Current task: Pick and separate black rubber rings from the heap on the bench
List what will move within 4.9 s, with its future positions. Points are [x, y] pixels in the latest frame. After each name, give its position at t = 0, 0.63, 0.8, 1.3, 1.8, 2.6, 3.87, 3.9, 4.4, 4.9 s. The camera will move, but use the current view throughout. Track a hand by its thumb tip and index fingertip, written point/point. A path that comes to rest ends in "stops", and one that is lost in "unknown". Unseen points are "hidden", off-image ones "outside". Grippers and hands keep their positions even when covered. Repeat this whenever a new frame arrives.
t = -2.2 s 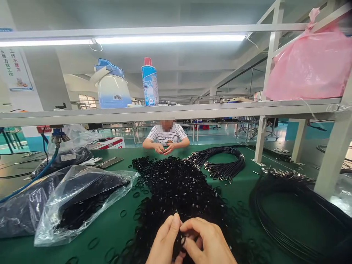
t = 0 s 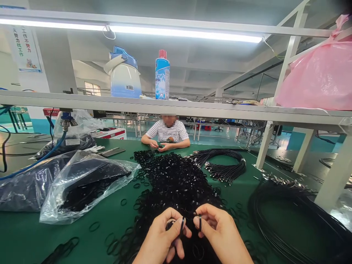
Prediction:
small bunch of black rubber rings: [181, 226] [185, 230] [184, 233] [178, 228] [168, 226] [173, 232] [189, 221] [190, 223] [189, 223] [187, 228]
left hand: [188, 214]/[185, 226] [188, 219]/[193, 218] [188, 221]/[192, 220] [191, 221]/[188, 213] [189, 217]/[185, 228] [192, 221]/[187, 231] [193, 224]/[189, 226] [194, 225]/[190, 227] [194, 224]/[193, 216] [189, 221]/[191, 214]
right hand: [196, 217]/[194, 217] [194, 229]/[183, 220] [202, 219]/[191, 220] [200, 229]/[189, 229] [208, 220]/[202, 225] [200, 221]/[197, 229] [195, 227]/[190, 217] [191, 230]/[188, 218] [193, 227]/[191, 223] [195, 220]/[193, 217]

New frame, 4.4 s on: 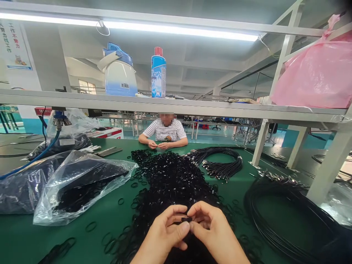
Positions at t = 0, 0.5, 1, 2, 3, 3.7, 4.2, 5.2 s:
small bunch of black rubber rings: [186, 220] [184, 225] [186, 221] [180, 221] [171, 216] [167, 215] [181, 232] [181, 233]
black rubber ring: hidden hidden hidden [198, 210] [194, 212] [195, 210] [190, 222] hidden
left hand: [191, 221]/[190, 213] [186, 218]/[188, 211] [186, 218]/[187, 216] [177, 222]/[186, 213] [177, 205]/[176, 207] [176, 205]/[176, 208] [193, 222]/[189, 228] [192, 224]/[191, 227]
right hand: [190, 223]/[188, 220] [192, 217]/[189, 214] [191, 218]/[190, 217] [197, 206]/[198, 212] [197, 207]/[196, 204] [196, 212]/[196, 204] [190, 219]/[187, 217] [197, 217]/[190, 215]

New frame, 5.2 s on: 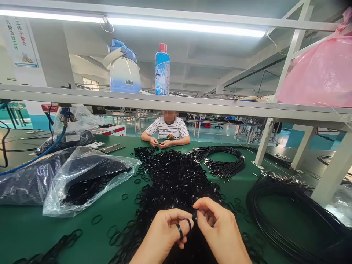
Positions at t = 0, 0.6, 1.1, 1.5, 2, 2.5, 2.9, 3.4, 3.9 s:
small bunch of black rubber rings: [184, 228] [179, 220] [177, 216] [178, 217] [182, 229] [171, 222] [172, 218] [171, 222] hidden
left hand: [195, 219]/[194, 223] [186, 211]/[184, 221] [182, 210]/[181, 212] [187, 210]/[185, 217] [191, 224]/[189, 223] [177, 217]/[182, 215] [174, 218]/[181, 220] [172, 220]/[181, 216] [183, 213]/[188, 212]
right hand: [200, 213]/[193, 211] [205, 202]/[201, 204] [205, 207]/[195, 198] [197, 215]/[190, 211] [199, 221]/[186, 214] [208, 203]/[201, 203] [215, 200]/[208, 198] outside outside

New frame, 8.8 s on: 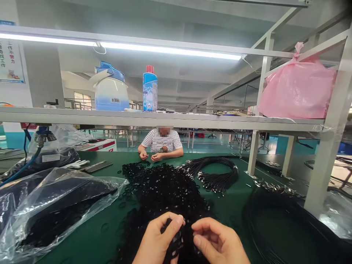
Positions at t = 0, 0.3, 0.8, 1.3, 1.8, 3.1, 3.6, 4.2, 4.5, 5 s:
handful of black rubber rings: [176, 241] [172, 244] [181, 261] [180, 256] [179, 254] [181, 254] [182, 254] [176, 247] [178, 252] [177, 251]
left hand: [184, 214]/[184, 230] [191, 237]/[189, 244] [191, 240]/[188, 259] [186, 224]/[188, 248] [185, 219]/[194, 242] [191, 230]/[193, 245] [194, 242]/[199, 252] [190, 241]/[190, 242] [194, 245]/[187, 258] [196, 243]/[195, 253]

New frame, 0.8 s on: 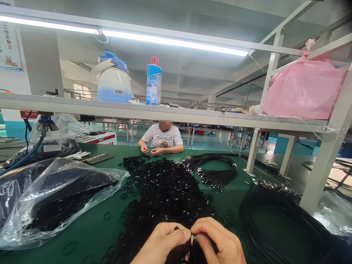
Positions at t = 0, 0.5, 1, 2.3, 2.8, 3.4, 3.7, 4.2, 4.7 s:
handful of black rubber rings: [183, 248] [181, 243] [180, 242] [182, 242] [183, 242] [177, 235] [179, 240] stops
left hand: [192, 230]/[189, 246] [188, 215]/[189, 237] [187, 210]/[194, 232] [192, 220]/[193, 234] [195, 231]/[199, 241] [191, 230]/[190, 231] [195, 234]/[187, 246] [197, 232]/[195, 242] [195, 233]/[196, 247]
right hand: [199, 230]/[192, 237] [195, 241]/[187, 229] [201, 235]/[191, 231] [193, 239]/[190, 236] [197, 236]/[194, 236] [207, 226]/[202, 226] [207, 226]/[198, 227] [206, 223]/[200, 226] [222, 247]/[208, 259]

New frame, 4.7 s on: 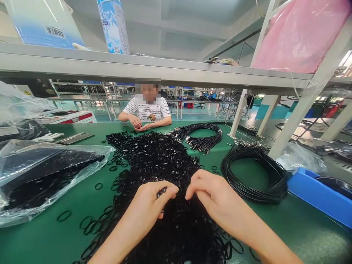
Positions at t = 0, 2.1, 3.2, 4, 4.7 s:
handful of black rubber rings: [162, 194] [166, 195] [156, 187] [163, 198] [168, 201]
black rubber ring: hidden hidden hidden [178, 196] [182, 204]
left hand: [178, 186]/[179, 196] [183, 189]/[180, 201] [163, 182]/[170, 182] [173, 193]/[178, 206] [180, 203]/[184, 210]
right hand: [200, 192]/[188, 203] [190, 196]/[187, 199] [182, 221]/[176, 230] [182, 204]/[179, 205] [185, 200]/[185, 201]

